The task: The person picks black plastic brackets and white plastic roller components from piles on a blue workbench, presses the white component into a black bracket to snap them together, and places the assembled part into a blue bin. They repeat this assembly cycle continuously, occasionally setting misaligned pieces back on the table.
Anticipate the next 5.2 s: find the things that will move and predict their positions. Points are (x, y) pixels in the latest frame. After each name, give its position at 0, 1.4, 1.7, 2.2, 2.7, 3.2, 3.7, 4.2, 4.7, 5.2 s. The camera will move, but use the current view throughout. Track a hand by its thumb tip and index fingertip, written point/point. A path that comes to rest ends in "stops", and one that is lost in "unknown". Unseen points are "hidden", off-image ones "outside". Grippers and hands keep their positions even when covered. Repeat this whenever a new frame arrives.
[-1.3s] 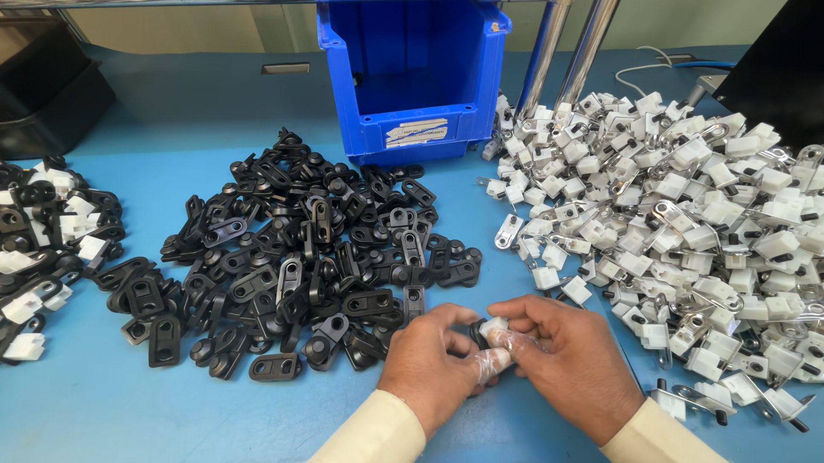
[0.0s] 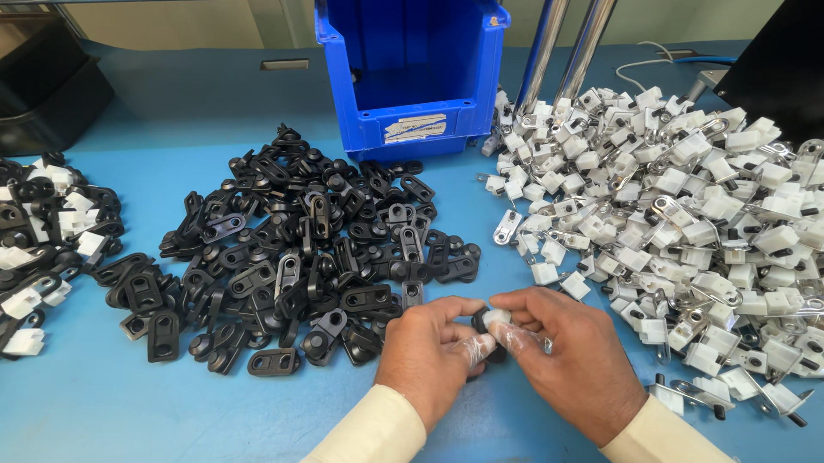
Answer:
black plastic bracket: (484, 327) (491, 341) (490, 342) (494, 355) (489, 348) (487, 346) (482, 338) (484, 342) (499, 321) (497, 338)
white roller component with metal plate: (497, 322) (492, 337) (490, 338) (494, 348) (490, 344) (487, 340) (476, 334) (487, 352) (501, 321) (501, 331)
left hand: (487, 342)/(485, 308) (494, 361)/(493, 316) (489, 363)/(490, 313) (493, 371)/(497, 329) (495, 366)/(494, 323) (495, 362)/(488, 328) (492, 349)/(476, 328) (491, 358)/(486, 335) (488, 330)/(495, 334) (492, 342)/(491, 348)
right hand: (503, 329)/(496, 301) (507, 324)/(507, 340) (503, 328)/(503, 345) (512, 340)/(508, 348) (513, 345)/(505, 357) (511, 350)/(500, 356) (512, 330)/(504, 347) (512, 336)/(508, 345) (516, 324)/(505, 329) (523, 320)/(508, 337)

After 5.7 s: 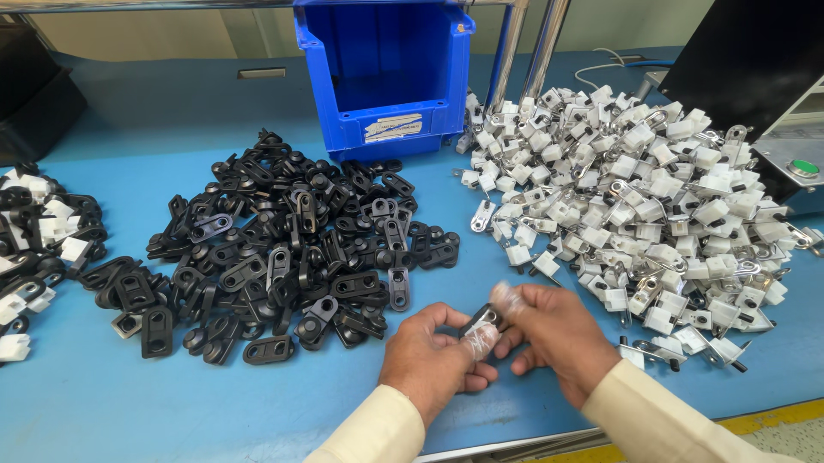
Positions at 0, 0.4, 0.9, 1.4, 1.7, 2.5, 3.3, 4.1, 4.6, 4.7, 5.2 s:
white roller component with metal plate: (485, 319) (485, 316) (483, 318) (484, 317) (481, 314) (478, 309) (478, 318) (385, 99) hidden hidden hidden
black plastic bracket: (440, 255) (440, 255) (440, 255) (440, 255) (440, 255) (440, 255) (440, 255) (440, 255) (456, 272) (458, 284) (457, 304)
black plastic bracket: hidden hidden hidden hidden hidden hidden (421, 248) (421, 248) (431, 257) (431, 265) (439, 275)
left hand: (487, 335)/(478, 331) (487, 324)/(477, 334) (469, 318)/(474, 329) (472, 316)/(476, 328) (467, 308)/(472, 320) (470, 307)/(475, 317) (475, 345)/(467, 307) (455, 368)/(460, 350) (431, 321)/(430, 302) (434, 317)/(428, 295) (448, 328)/(450, 284)
right hand: (500, 294)/(495, 318) (498, 285)/(487, 304) (504, 321)/(491, 298) (505, 292)/(490, 303) (494, 321)/(489, 313) (500, 340)/(495, 315) (505, 302)/(490, 314) (486, 202)/(480, 192) (469, 289)/(461, 263) (472, 300)/(464, 273) (517, 275)/(505, 250)

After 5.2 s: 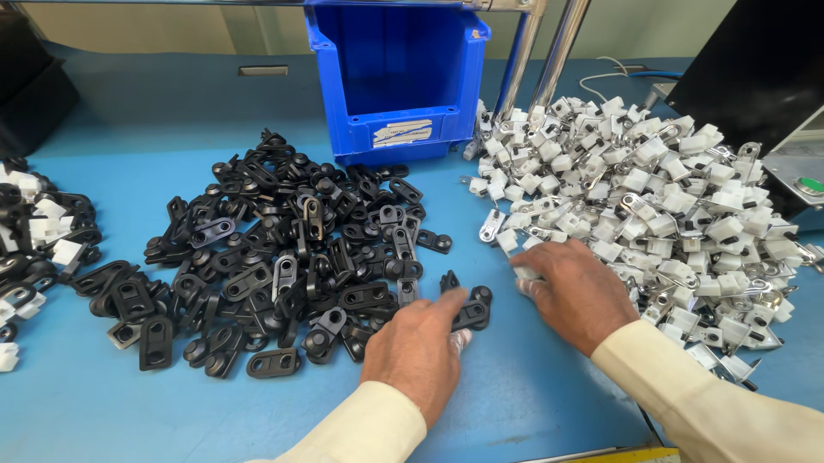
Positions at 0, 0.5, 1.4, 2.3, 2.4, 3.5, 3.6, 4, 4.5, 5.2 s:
black plastic bracket: (469, 315) (467, 324) (465, 317) hidden hidden (470, 354) (471, 354) (485, 364) stops
white roller component with metal plate: (525, 273) (531, 309) (486, 309) hidden hidden (517, 327) (518, 327) (515, 329) (499, 342) (487, 352)
black plastic bracket: (480, 300) (480, 300) (466, 297) hidden hidden (489, 314) stops
left hand: (459, 339)/(460, 294) (449, 347)/(450, 321) (460, 339)/(442, 311) (455, 346)/(453, 329) (452, 349)/(460, 329) (460, 348)/(453, 326) (457, 347)/(455, 327) (469, 354)/(458, 346) (473, 351)/(457, 360) (461, 337)/(464, 353)
right hand: (527, 285)/(515, 260) (522, 309)/(525, 293) (472, 300)/(466, 288) (463, 300)/(461, 296) (460, 302)/(462, 300) (510, 341)/(514, 301) (512, 339)/(517, 306) (510, 338)/(517, 317) (497, 355)/(502, 320) (494, 361)/(488, 331)

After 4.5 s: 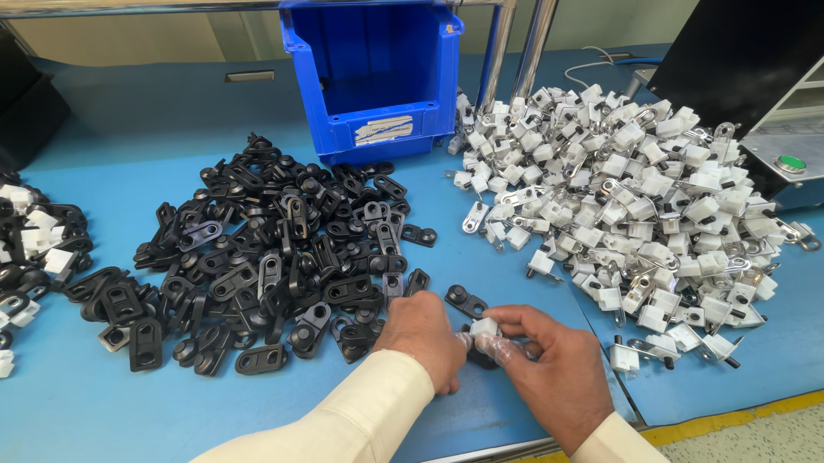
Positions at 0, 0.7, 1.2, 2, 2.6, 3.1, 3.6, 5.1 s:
black plastic bracket: (476, 352) (474, 352) (479, 346) (469, 341) (469, 323) (467, 334) (459, 335) (450, 329)
white roller component with metal plate: (485, 331) (473, 340) (477, 324) (474, 319) (481, 312) (477, 319) (465, 327) (450, 325)
left hand: (462, 341)/(446, 350) (448, 328)/(453, 343) (484, 342)/(449, 364) (459, 326)/(461, 337) (473, 343)/(467, 302) (468, 340)/(465, 309) (478, 357)/(461, 315) (460, 343)/(453, 306)
right hand: (485, 344)/(490, 310) (481, 349)/(474, 320) (490, 335)/(468, 307) (479, 327)/(468, 298) (482, 315)/(478, 301) (474, 312)/(474, 308) (463, 320)/(465, 321) (471, 333)/(462, 339)

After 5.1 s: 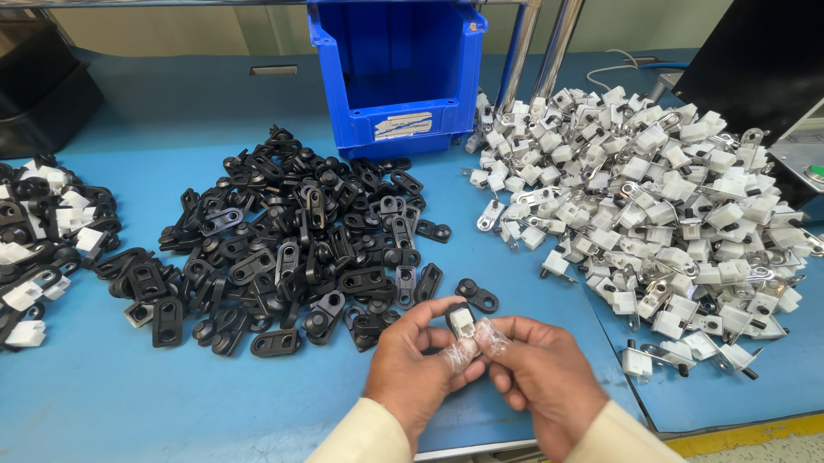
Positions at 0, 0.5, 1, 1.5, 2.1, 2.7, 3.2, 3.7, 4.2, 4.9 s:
black plastic bracket: (461, 325) (450, 314) (437, 310) (461, 310) (463, 298) (465, 306) (466, 321) (467, 325) (460, 319) (448, 304)
white roller component with metal plate: (461, 322) (449, 309) (437, 305) (465, 314) (464, 292) (468, 302) (470, 317) (473, 321) (462, 315) (448, 300)
left hand: (471, 340)/(464, 303) (462, 321)/(447, 302) (457, 314)/(439, 304) (470, 318)/(469, 309) (467, 301)/(465, 311) (469, 313)/(465, 322) (472, 335)/(466, 337) (473, 336)/(465, 337) (467, 322)/(462, 333) (450, 309)/(447, 320)
right hand: (481, 331)/(472, 336) (481, 313)/(467, 317) (480, 300)/(466, 322) (482, 283)/(474, 293) (488, 299)/(472, 310) (500, 297)/(479, 316) (494, 291)/(481, 317) (497, 284)/(480, 308) (496, 293)/(485, 313) (473, 340)/(459, 310)

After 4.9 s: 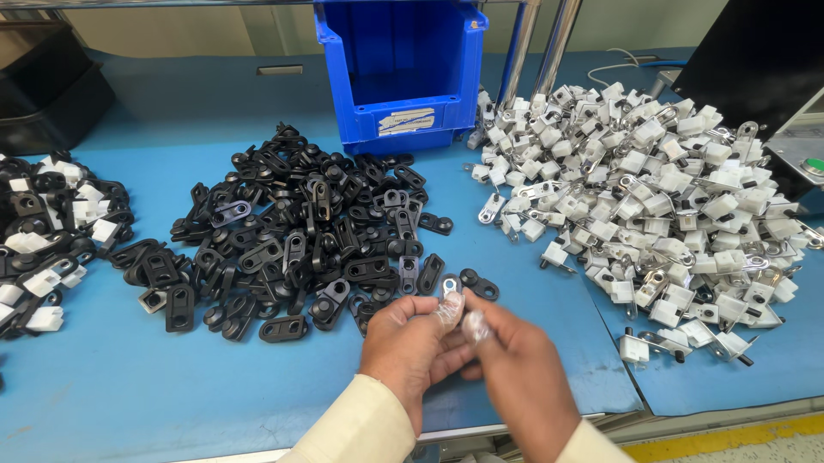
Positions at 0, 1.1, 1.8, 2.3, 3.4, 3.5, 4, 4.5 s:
black plastic bracket: (451, 293) (476, 305) hidden hidden hidden hidden hidden hidden
white roller component with metal plate: (451, 289) (475, 295) hidden hidden hidden hidden hidden hidden
black plastic bracket: (479, 284) (479, 284) (475, 280) (465, 345) (465, 343) (466, 343) (470, 334) (490, 324)
white roller component with metal plate: hidden hidden hidden hidden (478, 287) (478, 291) (513, 292) (496, 303)
left hand: (453, 298)/(449, 309) (460, 363)/(448, 335) (449, 303)/(440, 291) (470, 329)/(471, 317) (463, 333)/(455, 330) (462, 333)/(450, 325) (468, 318)/(448, 317) (475, 315)/(464, 313)
right hand: (475, 329)/(461, 301) (483, 284)/(474, 284) (479, 295)/(479, 272) (504, 196)/(514, 187) (473, 293)/(474, 264) (472, 299)/(475, 277) (512, 296)/(518, 273) (497, 313)/(501, 291)

